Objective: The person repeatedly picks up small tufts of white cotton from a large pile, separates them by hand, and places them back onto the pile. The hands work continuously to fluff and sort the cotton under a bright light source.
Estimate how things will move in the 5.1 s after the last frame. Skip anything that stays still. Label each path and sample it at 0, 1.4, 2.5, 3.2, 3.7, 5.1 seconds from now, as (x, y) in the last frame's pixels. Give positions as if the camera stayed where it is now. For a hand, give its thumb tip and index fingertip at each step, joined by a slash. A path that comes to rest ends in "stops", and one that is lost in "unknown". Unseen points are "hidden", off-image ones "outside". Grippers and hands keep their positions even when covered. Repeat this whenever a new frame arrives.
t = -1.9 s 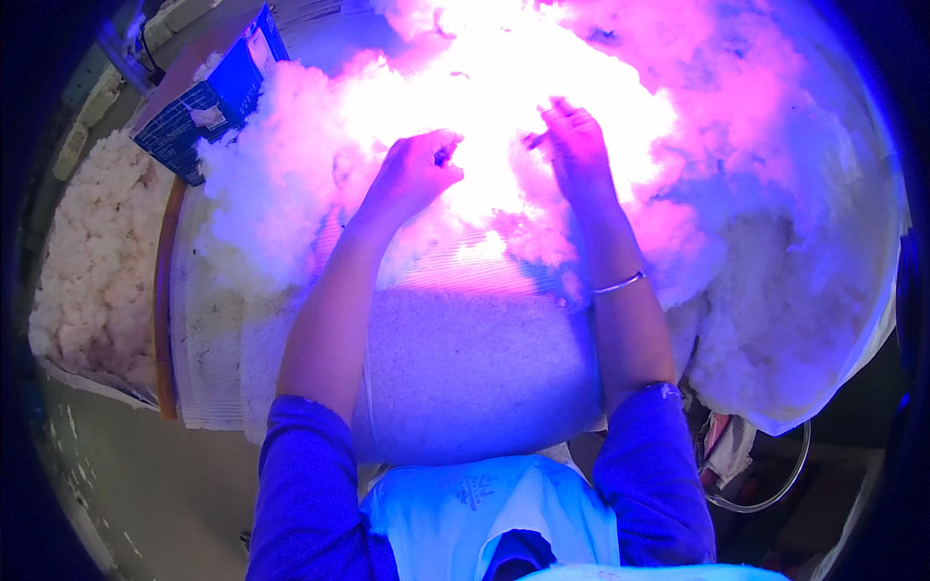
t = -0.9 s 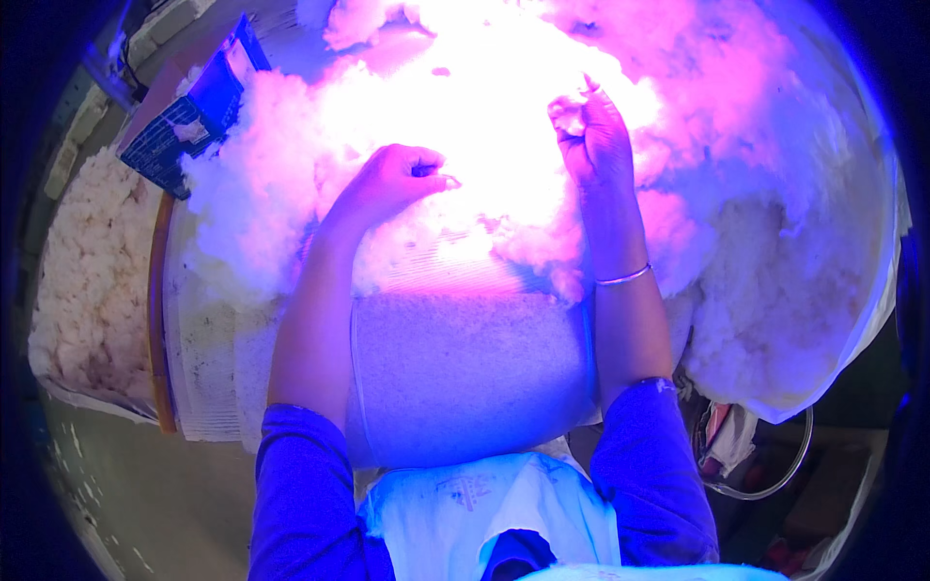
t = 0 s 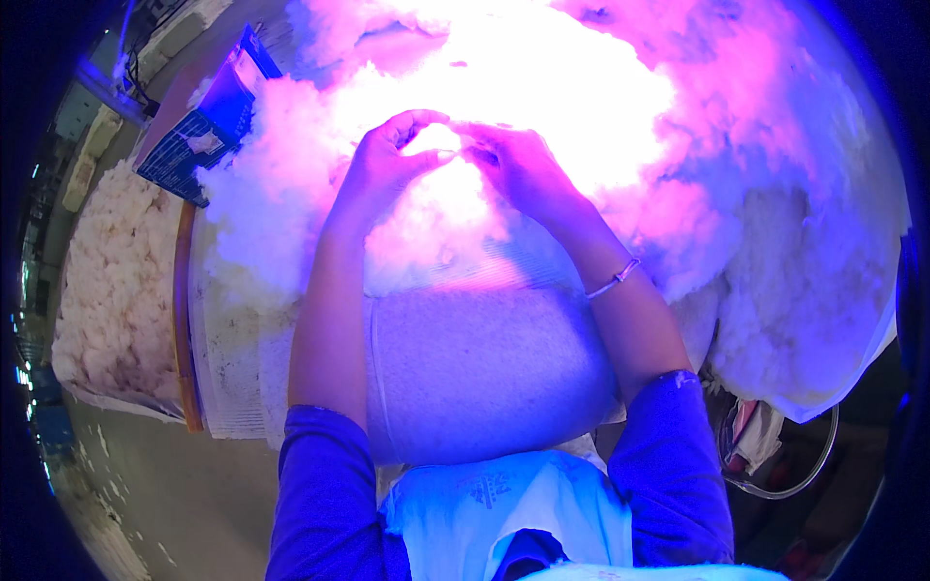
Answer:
large fluffy mass of white cotton: (509, 109) (509, 109) (509, 109) (509, 109) (509, 109) (468, 96)
small white cotton tuft: (468, 145) (477, 139) (476, 155) (495, 30) hidden hidden
left hand: (443, 158)/(439, 120) (461, 154)/(460, 138) (478, 172)/(478, 149) (478, 159)/(478, 146) (490, 155)/(481, 129) (316, 113)/(343, 93)
right hand: (475, 144)/(460, 129) (479, 123)/(476, 123) (483, 144)/(481, 138) (502, 31)/(506, 4) (210, 2)/(218, 11) (439, 130)/(447, 96)

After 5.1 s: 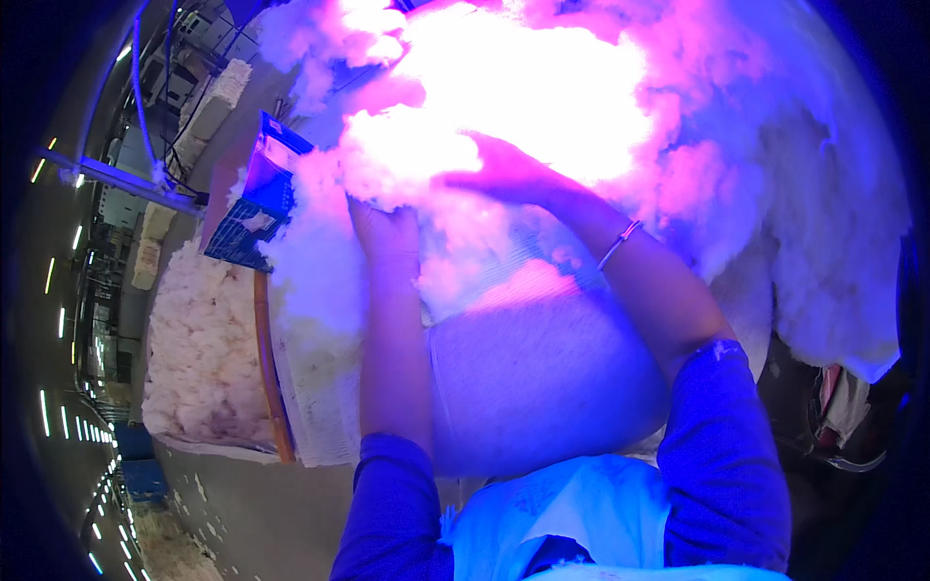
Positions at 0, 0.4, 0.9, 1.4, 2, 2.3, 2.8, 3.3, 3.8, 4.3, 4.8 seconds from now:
large fluffy mass of white cotton: (480, 123) (465, 142) (474, 143) (466, 141) (494, 130) (498, 165) (486, 166) (495, 168) (505, 146) (502, 135) (521, 128)
left hand: (344, 179)/(363, 155) (357, 187)/(373, 164) (379, 187)/(387, 167) (401, 192)/(403, 169) (423, 171)/(401, 123) (414, 189)/(418, 166) (414, 177)/(402, 123) (440, 189)/(446, 170) (460, 213)/(467, 190) (455, 208)/(452, 182) (458, 204)/(456, 180)
right hand: (457, 165)/(457, 130) (499, 147)/(497, 123) (509, 146)/(503, 117) (452, 147)/(439, 126) (459, 137)/(458, 136) (521, 91)/(512, 86) (513, 198)/(508, 188) (499, 154)/(493, 145) (521, 167)/(504, 147) (510, 192)/(498, 180) (480, 189)/(469, 180)

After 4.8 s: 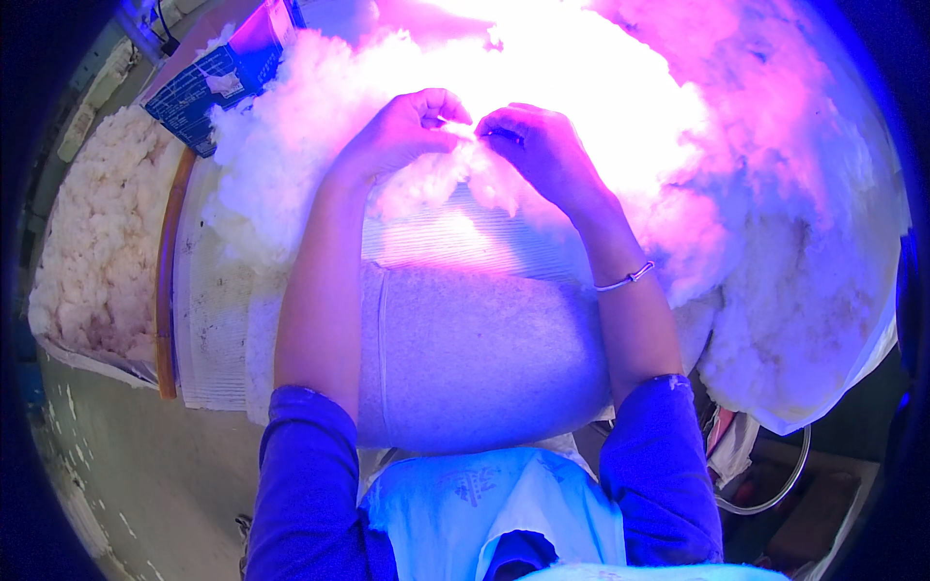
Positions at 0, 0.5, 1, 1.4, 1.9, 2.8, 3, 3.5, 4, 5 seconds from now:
large fluffy mass of white cotton: (509, 94) (509, 94) (509, 94) (509, 94) (509, 94) (509, 94) (509, 94) (565, 138) (537, 119) (563, 88)
small white cotton tuft: (465, 131) (474, 129) (697, 129) (592, 161) (659, 89) hidden hidden hidden hidden hidden
left hand: (457, 148)/(465, 123) (475, 153)/(478, 135) (468, 158)/(460, 141) (567, 185)/(573, 149) (507, 175)/(484, 178) (534, 173)/(523, 156) (518, 173)/(499, 170) (528, 159)/(525, 121) (450, 136)/(451, 129) (438, 96)/(437, 68)
right hand: (490, 142)/(483, 129) (495, 123)/(494, 116) (718, 114)/(713, 98) (605, 171)/(603, 152) (667, 84)/(663, 65) outside outside (613, 97)/(615, 82) (618, 92)/(626, 80) (602, 135)/(606, 114)

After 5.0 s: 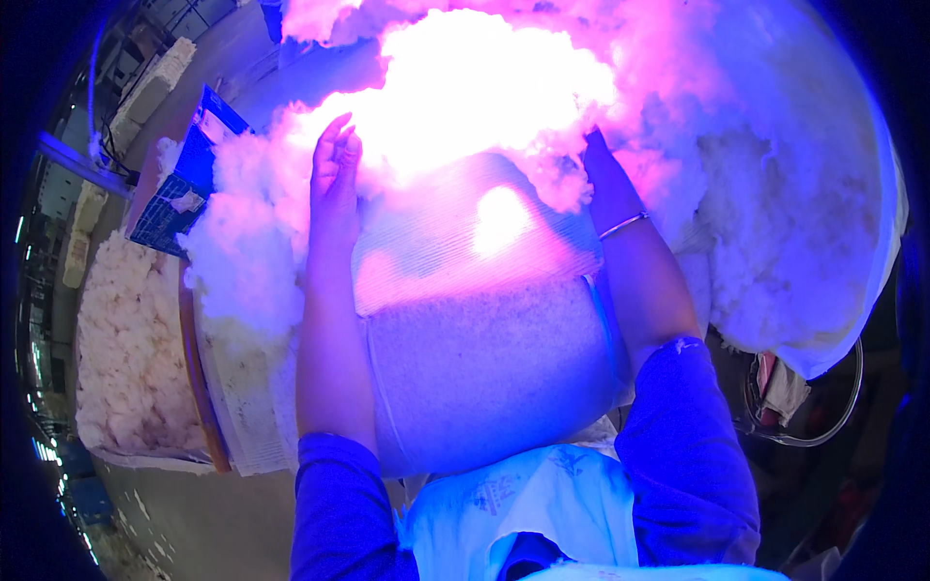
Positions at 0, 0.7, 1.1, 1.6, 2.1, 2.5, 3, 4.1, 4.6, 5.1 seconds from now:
large fluffy mass of white cotton: (465, 94) (456, 95) (439, 102) (448, 96) (433, 103) (443, 101) (450, 98) (445, 85) (445, 85) (437, 108)
small white cotton tuft: hidden hidden hidden hidden hidden hidden hidden (456, 145) (553, 82) (517, 97)
left hand: (362, 149)/(355, 122) (382, 161)/(397, 159) (363, 170)/(383, 158) (389, 190)/(378, 168) (344, 161)/(395, 151) (349, 175)/(377, 171) (348, 173)/(394, 160) (443, 172)/(426, 107) (420, 181)/(431, 122) (440, 164)/(433, 156)
right hand: (533, 119)/(531, 96) (559, 60)/(561, 43) (483, 168)/(489, 123) (476, 123)/(471, 80) (436, 181)/(434, 163) (483, 149)/(486, 142) (471, 145)/(470, 131) (472, 135)/(474, 118) (555, 67)/(544, 53) (523, 104)/(512, 91)

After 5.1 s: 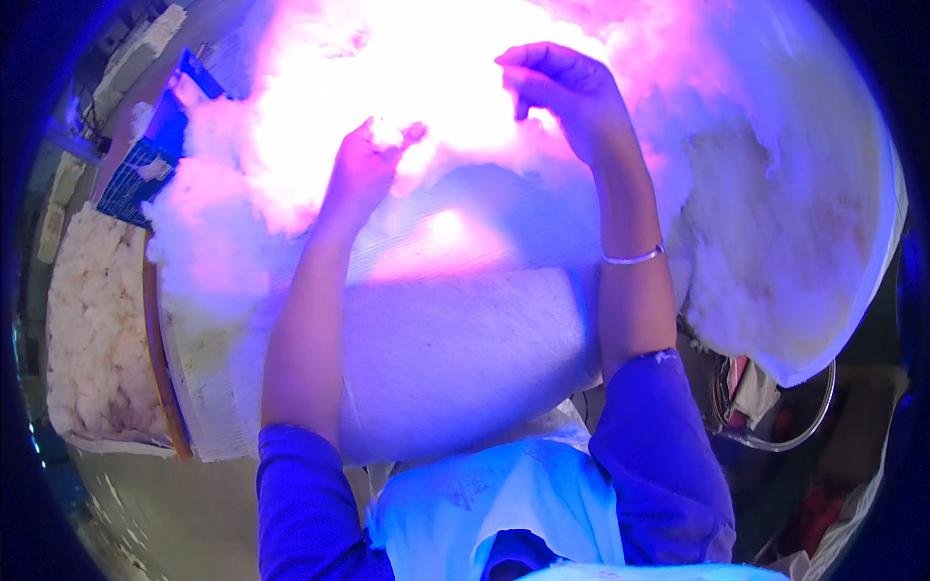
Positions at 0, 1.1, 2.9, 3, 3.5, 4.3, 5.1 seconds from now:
large fluffy mass of white cotton: (421, 80) (428, 91) (424, 76) (424, 68) (421, 76) (429, 91) (400, 87)
small white cotton tuft: (509, 73) (547, 62) hidden hidden hidden hidden hidden
left hand: (418, 138)/(411, 130) (433, 153)/(420, 138) (459, 142)/(451, 139) (437, 128)/(423, 119) (318, 135)/(346, 126) (328, 122)/(335, 108) (432, 155)/(423, 132)
right hand: (514, 80)/(504, 66) (545, 48)/(537, 39) (304, 17)/(309, 2) (480, 35)/outside (508, 102)/(537, 74) (495, 92)/(494, 94) (455, 116)/(457, 75)

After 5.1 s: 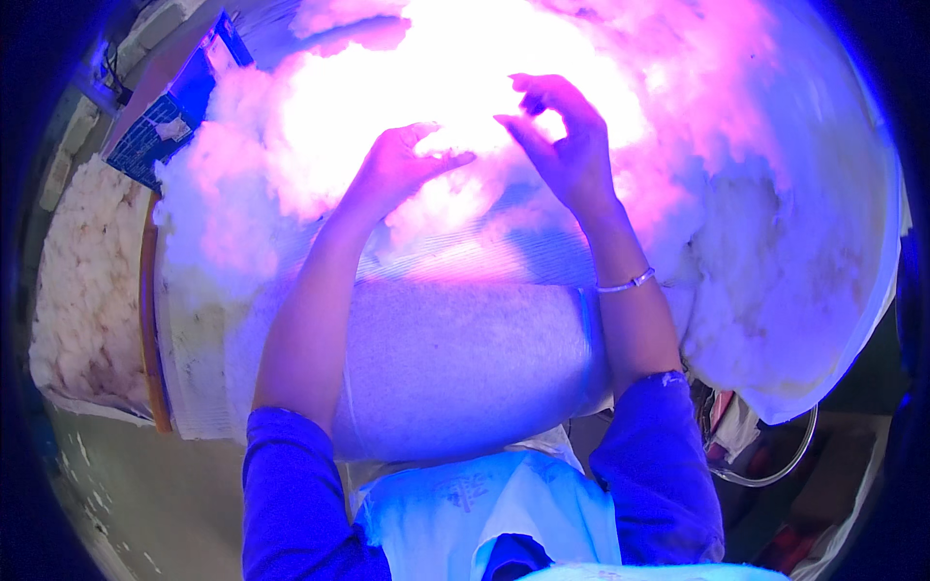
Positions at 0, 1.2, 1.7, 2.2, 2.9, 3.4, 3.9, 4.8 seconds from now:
large fluffy mass of white cotton: (443, 87) (472, 101) (458, 97) (461, 102) (472, 83) (472, 83) (490, 92) (492, 118)
small white cotton tuft: hidden hidden hidden (469, 182) (483, 156) (458, 155) hidden hidden
left hand: (463, 160)/(455, 135) (411, 136)/(400, 114) (424, 148)/(424, 122) (419, 135)/(413, 115) (466, 171)/(472, 145) (450, 165)/(458, 149) (440, 168)/(435, 135) (400, 166)/(396, 144)
right hand: (495, 125)/(504, 86) (554, 125)/(553, 117) (533, 128)/(528, 120) (493, 189)/(479, 169) (499, 139)/(490, 127) (480, 154)/(474, 143) (576, 124)/(579, 98) (584, 125)/(576, 112)

